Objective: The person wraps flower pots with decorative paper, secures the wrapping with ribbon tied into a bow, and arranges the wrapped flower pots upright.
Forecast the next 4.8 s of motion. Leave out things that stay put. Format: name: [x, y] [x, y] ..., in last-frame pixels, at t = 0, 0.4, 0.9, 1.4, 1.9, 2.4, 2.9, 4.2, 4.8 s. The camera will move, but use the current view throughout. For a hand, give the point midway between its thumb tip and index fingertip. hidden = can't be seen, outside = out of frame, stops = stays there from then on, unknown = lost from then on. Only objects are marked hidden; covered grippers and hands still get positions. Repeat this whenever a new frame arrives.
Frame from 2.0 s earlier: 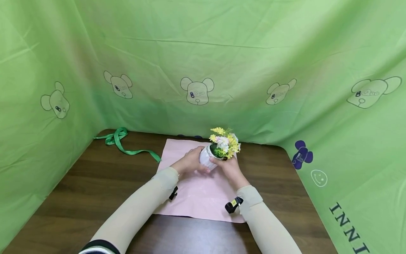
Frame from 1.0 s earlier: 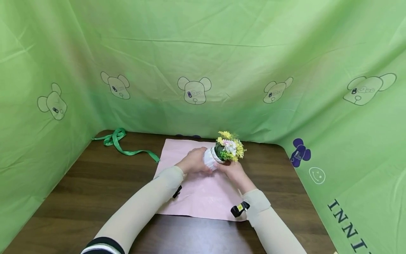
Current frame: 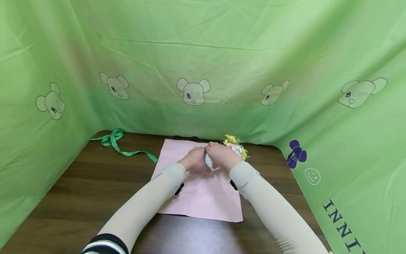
white pot of yellow and white flowers: [228, 150] [229, 151] [228, 151] [227, 156] [224, 160] [225, 162] [225, 162] [224, 164] [223, 165]
left hand: [215, 162] [215, 162] [214, 164] [188, 173] [186, 174] [187, 173] [163, 166] [158, 167] [159, 171]

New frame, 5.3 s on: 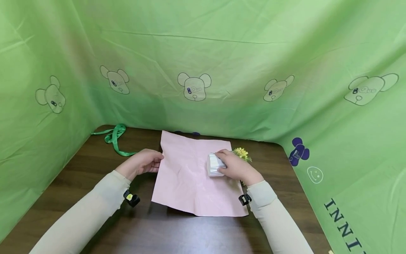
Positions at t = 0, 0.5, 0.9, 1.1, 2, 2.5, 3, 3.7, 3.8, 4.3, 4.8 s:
white pot of yellow and white flowers: [224, 164] [224, 164] [225, 164] [226, 164] [230, 168] [235, 172] [243, 176] [250, 172] stops
pink wrapping paper: [197, 175] [197, 174] [202, 174] [204, 175] [214, 175] [215, 175] [220, 175] [222, 174] [226, 172] stops
left hand: [168, 159] [178, 153] [188, 149] [198, 147] [227, 149] [233, 149] [242, 158] [242, 159] [238, 157] [226, 161] [223, 163]
right hand: [220, 161] [220, 161] [221, 161] [221, 162] [222, 163] [226, 161] [237, 161] [244, 150] [246, 151] [248, 156] [248, 159]

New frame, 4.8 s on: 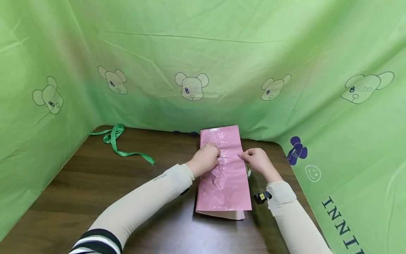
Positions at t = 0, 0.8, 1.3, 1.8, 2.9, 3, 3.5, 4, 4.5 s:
white pot of yellow and white flowers: [249, 171] [249, 171] [249, 171] hidden [239, 151] [238, 151] [233, 147] [226, 142] [227, 143]
pink wrapping paper: [223, 169] [222, 169] [221, 169] [220, 170] [222, 170] [222, 170] [221, 170] [224, 166] [222, 160]
right hand: [246, 158] [245, 159] [248, 146] [224, 153] [226, 161] stops

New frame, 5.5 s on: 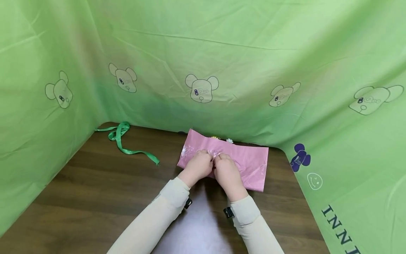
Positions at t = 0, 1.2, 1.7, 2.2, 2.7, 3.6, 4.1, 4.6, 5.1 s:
white pot of yellow and white flowers: [221, 140] [233, 143] [228, 142] [221, 140] [211, 140] stops
pink wrapping paper: [223, 161] [225, 161] [224, 161] [221, 162] [214, 162] stops
left hand: [216, 163] [189, 159] [190, 158] [187, 160] [181, 163] [181, 155] [174, 174] [174, 165] [210, 162]
right hand: [221, 165] [224, 159] [223, 156] [220, 156] [213, 157] stops

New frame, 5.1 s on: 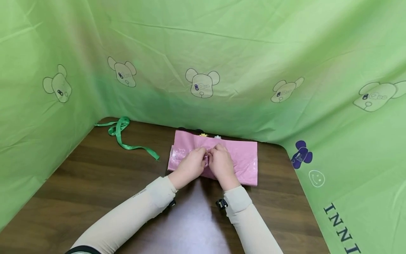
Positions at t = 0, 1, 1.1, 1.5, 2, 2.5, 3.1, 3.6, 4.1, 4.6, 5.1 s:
left hand: [210, 158] [212, 163] [212, 163] [215, 161] [213, 162] [213, 162] [215, 162] [215, 162] [208, 162] [196, 166] [187, 176]
right hand: [213, 154] [238, 151] [249, 150] [258, 164] [251, 165] [252, 169] [248, 145] [217, 153] [209, 155] stops

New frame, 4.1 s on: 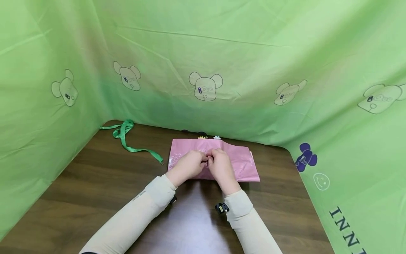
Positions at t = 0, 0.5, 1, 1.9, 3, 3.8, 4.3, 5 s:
left hand: [211, 164] [199, 168] [191, 178] [186, 171] [179, 167] [178, 162] stops

